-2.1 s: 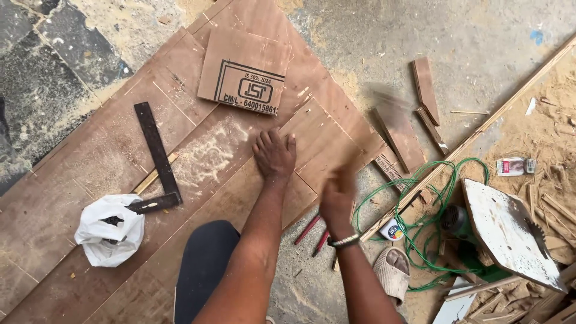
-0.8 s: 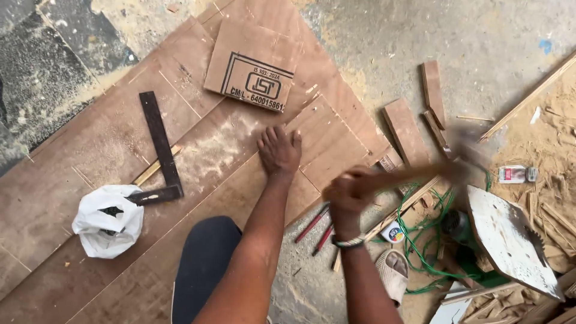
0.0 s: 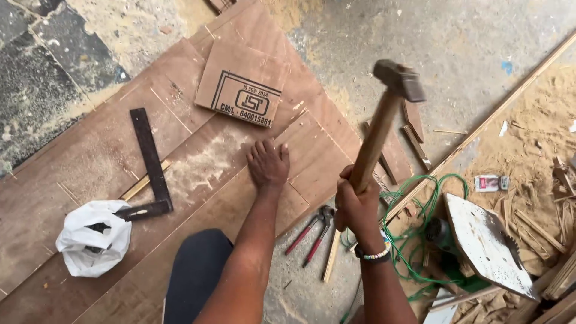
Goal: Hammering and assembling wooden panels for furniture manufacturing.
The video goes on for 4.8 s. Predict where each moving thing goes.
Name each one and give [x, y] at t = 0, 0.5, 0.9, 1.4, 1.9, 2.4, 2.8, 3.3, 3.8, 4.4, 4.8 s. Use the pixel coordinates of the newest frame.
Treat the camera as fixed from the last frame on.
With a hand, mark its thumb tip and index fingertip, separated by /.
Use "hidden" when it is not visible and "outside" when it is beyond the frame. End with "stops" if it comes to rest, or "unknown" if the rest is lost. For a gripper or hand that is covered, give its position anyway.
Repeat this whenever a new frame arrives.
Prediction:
wooden-handled hammer: [380, 126] [340, 165] [330, 175] [364, 244] [361, 249] stops
red-handled pincers: [315, 230] [315, 230] [315, 230] [315, 230] [323, 246] [307, 164] [315, 112] [307, 108] [316, 107] [313, 105] [328, 94]
left hand: [285, 145]/[269, 145] [283, 143]/[268, 139] [285, 141]/[270, 138] [230, 186]/[216, 173] [186, 288]/[178, 273] [317, 181]/[306, 177] [310, 118]/[312, 124] [302, 114]/[304, 124] [314, 106]/[310, 90] [320, 111]/[315, 90] [300, 158]/[291, 135]
right hand: [340, 180]/[341, 175] [327, 203]/[326, 194] [320, 207]/[320, 199] [343, 253]/[360, 242] [327, 243]/[324, 248] [323, 158]/[314, 164] [328, 96]/[318, 111] [327, 84]/[313, 100] [337, 87]/[319, 100] [332, 91]/[319, 107] [333, 86]/[331, 81]

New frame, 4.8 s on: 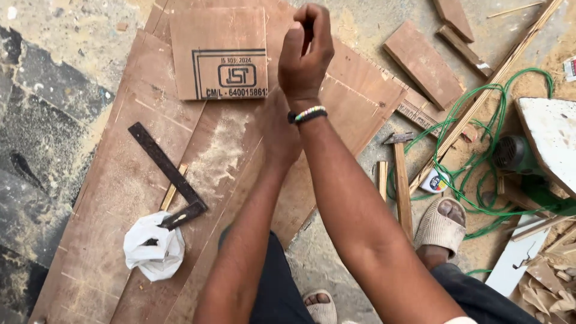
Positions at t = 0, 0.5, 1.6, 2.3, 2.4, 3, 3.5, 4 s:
wooden-handled hammer: [401, 184] [401, 184] [401, 184] [401, 184] [401, 184] [401, 184] [373, 280] [352, 307]
red-handled pincers: [307, 38] [314, 32] hidden outside [340, 40] [462, 162] [414, 138] [414, 138]
left hand: [308, 120]/[289, 97] [293, 153]/[262, 132] [332, 17]/[326, 0] [340, 23]/[331, 23] [347, 25]/[334, 32] [232, 188]/[226, 180] [175, 299]/[178, 293] [167, 248]/[165, 248]

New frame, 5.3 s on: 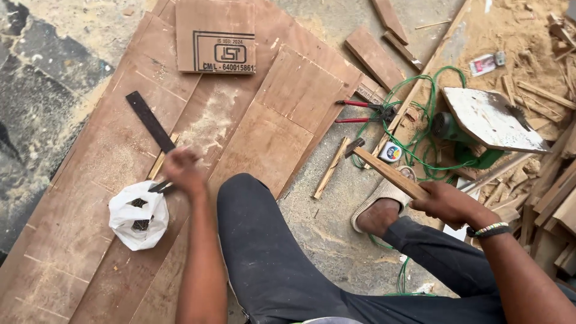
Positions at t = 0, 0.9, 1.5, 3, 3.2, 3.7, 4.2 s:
wooden-handled hammer: [389, 173] [398, 115] [377, 118] [355, 129] [471, 106] [479, 115] [402, 132]
left hand: [179, 148]/[184, 151] [294, 128]/[292, 126] [332, 99]/[330, 95] [326, 123]/[303, 86] [324, 123]/[301, 88] [321, 120]/[300, 88] [321, 118]/[299, 86]
right hand: [413, 206]/[421, 201] [403, 165]/[398, 160] [370, 162]/[368, 150] [352, 160]/[353, 156] [381, 138]/[386, 128] [373, 142]/[377, 134] [351, 158]/[352, 156]

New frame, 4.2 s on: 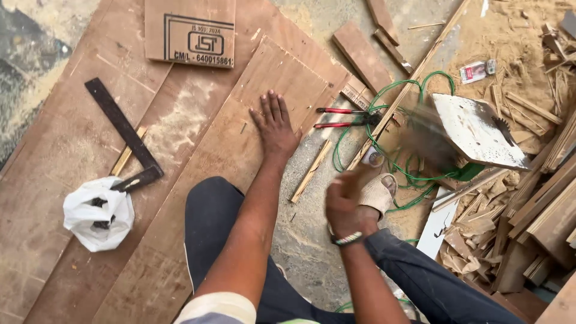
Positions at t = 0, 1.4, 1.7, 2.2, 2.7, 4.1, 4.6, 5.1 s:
wooden-handled hammer: [387, 157] [326, 158] [439, 155] [388, 152] [346, 136] [354, 118] [329, 155] [313, 147]
small metal nail: [243, 128] [243, 128] [243, 128] [243, 128] hidden [234, 91] [220, 113] hidden
left hand: [302, 131]/[278, 96] [302, 129]/[279, 95] [303, 130]/[278, 95] [301, 128]/[277, 93] [275, 140]/[262, 109] [242, 88]/[242, 90] [222, 104]/[222, 108] [226, 125]/[227, 125]
right hand: [333, 184]/[334, 182] [330, 180]/[330, 180] [347, 172]/[349, 169] [340, 173]/[340, 172] [337, 183]/[334, 178] [325, 170]/[326, 163] [320, 194]/[325, 196] [314, 183]/[315, 184]

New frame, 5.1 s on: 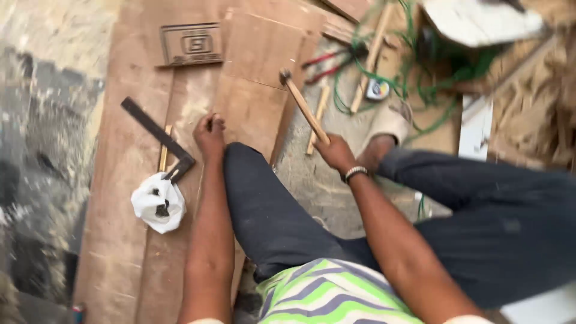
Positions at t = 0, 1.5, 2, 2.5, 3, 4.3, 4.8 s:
wooden-handled hammer: [304, 110] [278, 86] [248, 71] [250, 70] [278, 12] [321, 27] [309, 44]
small metal nail: hidden [225, 56] [222, 58] [227, 59] [234, 66] stops
left hand: [219, 116]/[221, 117] [226, 59]/[224, 59] [226, 59]/[223, 58] [229, 62]/[226, 62] [222, 97]/[213, 94] [226, 99]/[225, 105] [227, 101]/[226, 106]
right hand: [315, 143]/[320, 145] [286, 123]/[285, 115] [256, 106]/[258, 99] [261, 106]/[262, 101] [258, 95]/[258, 86] [264, 93]/[268, 89] [273, 102]/[274, 97]

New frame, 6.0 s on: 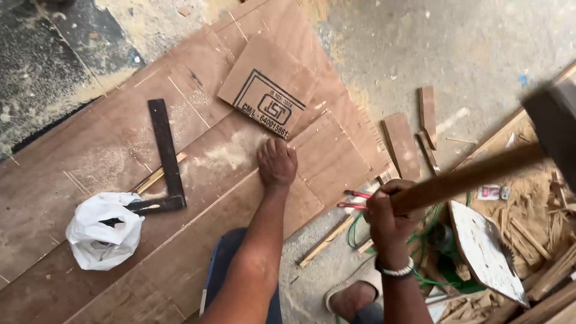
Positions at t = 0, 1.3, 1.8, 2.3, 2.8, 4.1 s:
wooden-handled hammer: [477, 173] [361, 147] [371, 185] outside [364, 212] [347, 174]
left hand: [289, 143]/[281, 143] [293, 143]/[283, 139] [295, 141]/[290, 138] [296, 141]/[290, 139] [282, 137]/[278, 135] [315, 227]/[282, 192]
right hand: [365, 188]/[365, 185] [353, 201]/[352, 195] [383, 225]/[384, 222] outside [374, 250]/[370, 248] [354, 200]/[359, 193]

